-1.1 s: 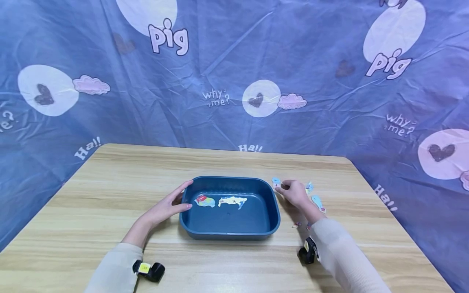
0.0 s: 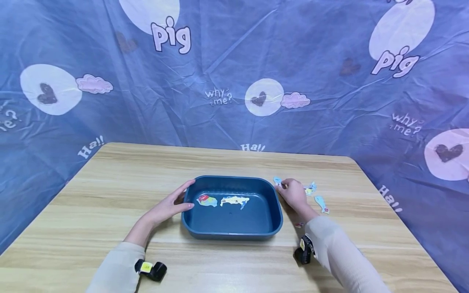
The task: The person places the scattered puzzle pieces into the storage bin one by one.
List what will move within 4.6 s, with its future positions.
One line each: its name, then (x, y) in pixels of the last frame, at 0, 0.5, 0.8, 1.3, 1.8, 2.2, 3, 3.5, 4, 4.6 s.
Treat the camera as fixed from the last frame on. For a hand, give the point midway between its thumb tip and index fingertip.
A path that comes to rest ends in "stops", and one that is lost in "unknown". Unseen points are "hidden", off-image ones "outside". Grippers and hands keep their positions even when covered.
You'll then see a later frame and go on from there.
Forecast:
blue and white puzzle piece: (278, 181) (279, 182) (279, 182) (279, 183) (280, 182) (281, 178) (282, 175) (284, 169) (283, 165) (274, 164)
right hand: (284, 186) (287, 188) (288, 187) (289, 188) (290, 186) (291, 183) (293, 180) (295, 173) (294, 169) (284, 168)

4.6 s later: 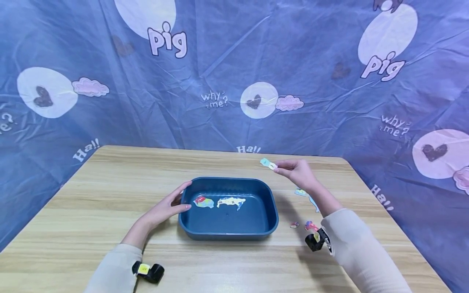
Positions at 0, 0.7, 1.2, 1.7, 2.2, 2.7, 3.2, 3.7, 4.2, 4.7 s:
blue and white puzzle piece: (269, 164) (249, 168) (232, 173) (217, 182) (206, 188) (203, 194) (202, 201) (201, 205) (201, 207) (201, 210)
right hand: (279, 169) (258, 173) (242, 178) (227, 186) (216, 193) (212, 198) (210, 204) (209, 208) (208, 211) (208, 212)

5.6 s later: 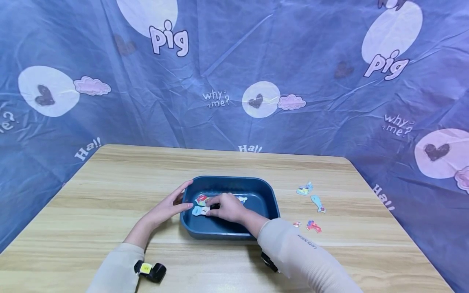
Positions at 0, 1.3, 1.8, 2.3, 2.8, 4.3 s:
right hand: (208, 213) (210, 197) (226, 185) (250, 181) (281, 179) (326, 198)

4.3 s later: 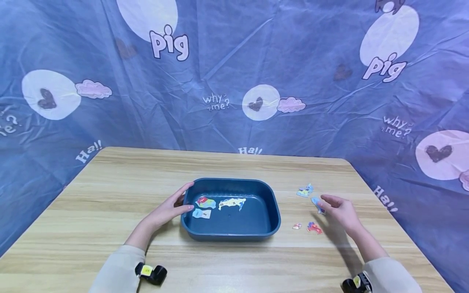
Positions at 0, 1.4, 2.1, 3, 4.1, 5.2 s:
light blue mermaid tail puzzle piece: (317, 204) (320, 205) (320, 205) (320, 205) (318, 194) (303, 178)
right hand: (327, 199) (330, 212) (330, 212) (331, 212) (333, 201) (316, 184)

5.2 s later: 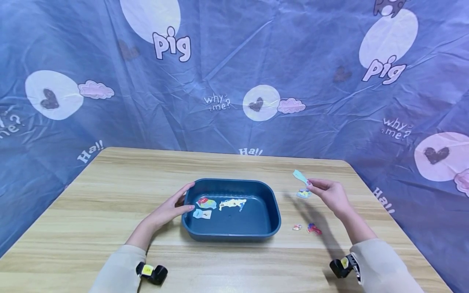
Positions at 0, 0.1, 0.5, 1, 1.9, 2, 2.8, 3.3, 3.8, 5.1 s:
light blue mermaid tail puzzle piece: (302, 178) (299, 177) (286, 173) (268, 174) (241, 183) (239, 184) (225, 195) (222, 200) (221, 207) (221, 212)
right hand: (315, 185) (312, 184) (298, 180) (278, 180) (251, 188) (249, 189) (236, 199) (233, 203) (232, 209) (230, 214)

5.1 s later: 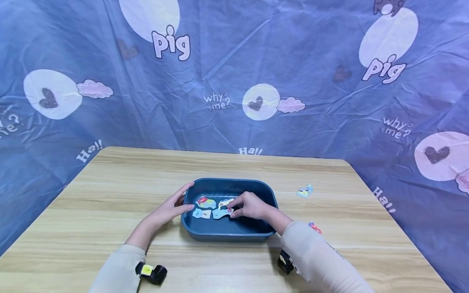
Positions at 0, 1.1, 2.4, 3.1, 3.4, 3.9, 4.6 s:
right hand: (231, 215) (230, 215) (268, 181) (305, 193) (315, 204) (317, 220) (319, 229)

